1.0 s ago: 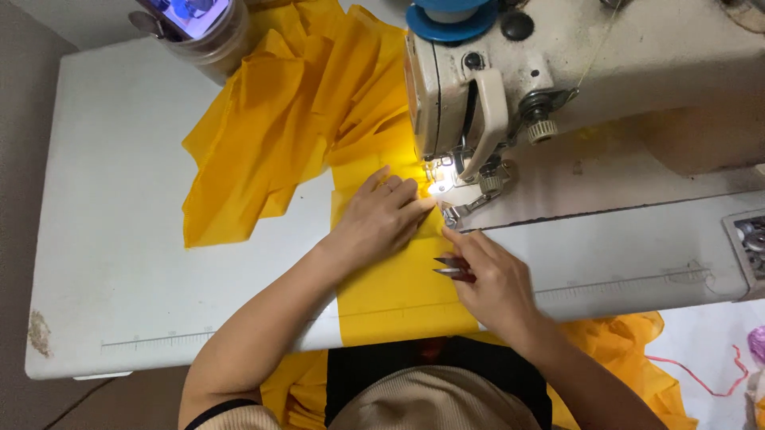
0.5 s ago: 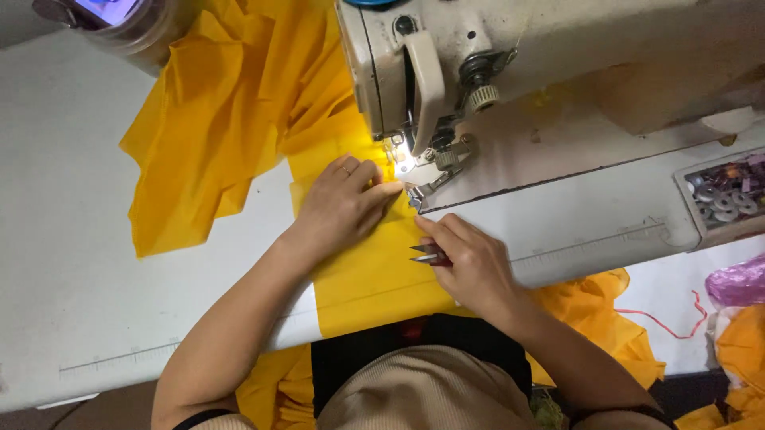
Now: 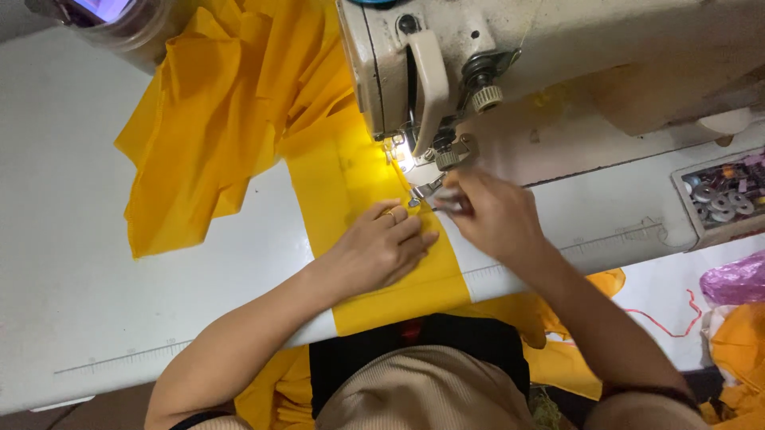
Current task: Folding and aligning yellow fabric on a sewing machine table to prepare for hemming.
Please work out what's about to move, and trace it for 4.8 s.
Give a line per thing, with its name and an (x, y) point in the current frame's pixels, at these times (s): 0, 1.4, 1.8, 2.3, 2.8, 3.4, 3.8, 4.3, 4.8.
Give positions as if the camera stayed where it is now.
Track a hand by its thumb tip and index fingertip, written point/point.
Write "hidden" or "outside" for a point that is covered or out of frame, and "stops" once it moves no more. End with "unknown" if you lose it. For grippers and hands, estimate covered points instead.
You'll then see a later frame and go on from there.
long yellow fabric strip: (365, 209) (353, 223) (353, 227) (354, 235) (357, 232) (364, 236) (369, 250) stops
red thread snips: (451, 202) (433, 278) (429, 282) (417, 224) (396, 206) (431, 233) (440, 289) (445, 313) (450, 320)
metal swing-away hemming guide: (426, 191) (429, 166) stops
left hand: (426, 252)/(427, 241) (306, 121)/(290, 93) (302, 130)/(300, 83) (314, 153)/(320, 142) (326, 154)/(311, 161) (338, 179)/(351, 178) (398, 221)/(403, 209) (391, 216)/(396, 202) (392, 214)/(398, 201)
right hand: (445, 205)/(447, 187) (425, 285)/(412, 272) (422, 286)/(410, 272) (393, 224)/(389, 215) (388, 209)/(380, 190) (409, 240)/(420, 224) (428, 287)/(424, 261) (420, 311)/(422, 311) (425, 325)/(424, 321)

